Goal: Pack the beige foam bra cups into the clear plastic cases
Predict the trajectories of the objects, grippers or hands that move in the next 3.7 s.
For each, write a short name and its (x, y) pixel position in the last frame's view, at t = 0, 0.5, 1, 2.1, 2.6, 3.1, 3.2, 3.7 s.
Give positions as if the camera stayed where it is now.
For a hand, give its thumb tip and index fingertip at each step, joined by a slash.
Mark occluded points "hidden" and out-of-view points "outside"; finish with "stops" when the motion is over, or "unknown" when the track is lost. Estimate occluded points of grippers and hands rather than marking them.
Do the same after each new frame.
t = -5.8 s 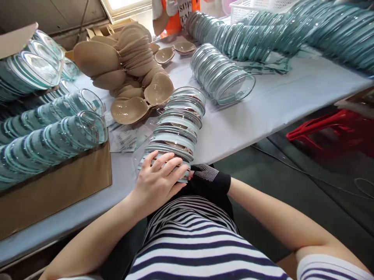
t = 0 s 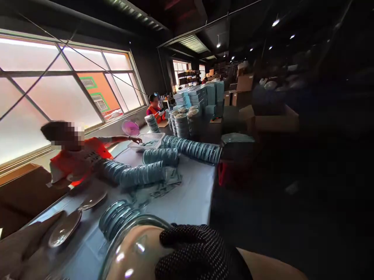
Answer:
stack of clear cases with beige cups: hidden (241, 168) (215, 98) (190, 124) hidden hidden hidden hidden
row of clear teal-rimmed plastic cases: (116, 217) (116, 217) (116, 217) (116, 217) (116, 217) (116, 217) (116, 217) (128, 231)

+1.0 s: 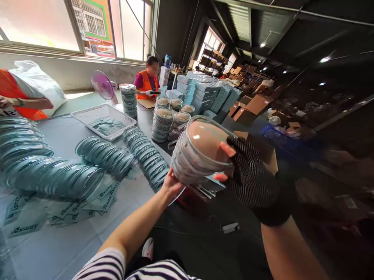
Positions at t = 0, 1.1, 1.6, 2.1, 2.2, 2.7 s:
stack of clear cases with beige cups: (200, 152) (173, 127) hidden hidden hidden hidden
right hand: (216, 173)/(219, 144) (178, 127)/(176, 122) unknown

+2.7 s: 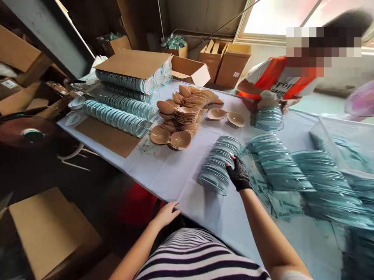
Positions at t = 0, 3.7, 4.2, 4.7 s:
row of clear teal-rimmed plastic cases: (220, 163) hidden (159, 164) (147, 169)
left hand: (177, 210)/(178, 202) (131, 153)/(135, 146) (130, 161)/(134, 153) (117, 156)/(125, 155)

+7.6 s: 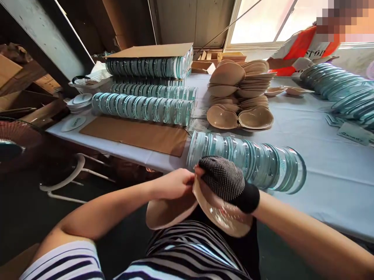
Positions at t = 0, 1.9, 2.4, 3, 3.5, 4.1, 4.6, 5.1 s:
pair of beige foam bra cups: (198, 204) (229, 162) (237, 149) (209, 134) (155, 141) (165, 135) (201, 140) (262, 165)
small printed packet: hidden hidden hidden hidden hidden (187, 111) (203, 143) (264, 166)
left hand: (196, 191)/(200, 197) (214, 130)/(223, 143) (211, 119)/(230, 130) (198, 123)/(205, 124) (152, 136)/(155, 132) (153, 126)/(161, 124) (195, 137)/(190, 130) (271, 159)/(277, 142)
right hand: (200, 166)/(197, 170) (199, 121)/(196, 110) (243, 110)/(237, 110) (197, 91)/(193, 82) (204, 124)/(198, 126) (179, 96)/(182, 105) (221, 152)/(222, 126) unknown

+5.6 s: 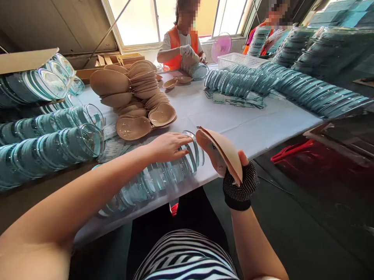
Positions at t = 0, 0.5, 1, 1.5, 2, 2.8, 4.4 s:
pair of beige foam bra cups: (220, 154) (207, 161) (197, 149) (196, 152) (196, 153) (201, 154) (150, 156)
pair of beige foam bra cups: (148, 122) (148, 122) (148, 122) (148, 122) (148, 122) (148, 122) (119, 137)
small printed packet: (215, 154) (203, 165) hidden hidden hidden hidden hidden
left hand: (190, 153)/(196, 146) (193, 153)/(192, 139) (193, 156)/(196, 138) (194, 157)/(195, 142) (193, 153)/(190, 147) (199, 150)/(195, 143) (106, 130)/(108, 141)
right hand: (231, 165)/(236, 152) (215, 175)/(216, 157) (200, 157)/(206, 148) (204, 159)/(203, 159) (200, 163)/(198, 162) (196, 157)/(207, 138) (127, 105)/(132, 112)

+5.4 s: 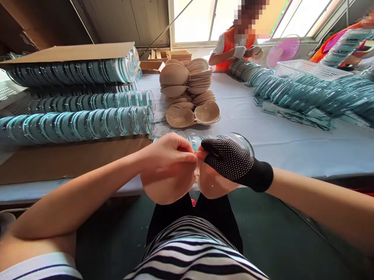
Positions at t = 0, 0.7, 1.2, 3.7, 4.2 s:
pair of beige foam bra cups: (196, 173) (184, 185) (208, 178) (181, 120) hidden
left hand: (198, 160)/(190, 165) (200, 161)/(194, 169) (201, 162)/(201, 173) (146, 100)/(174, 108) unknown

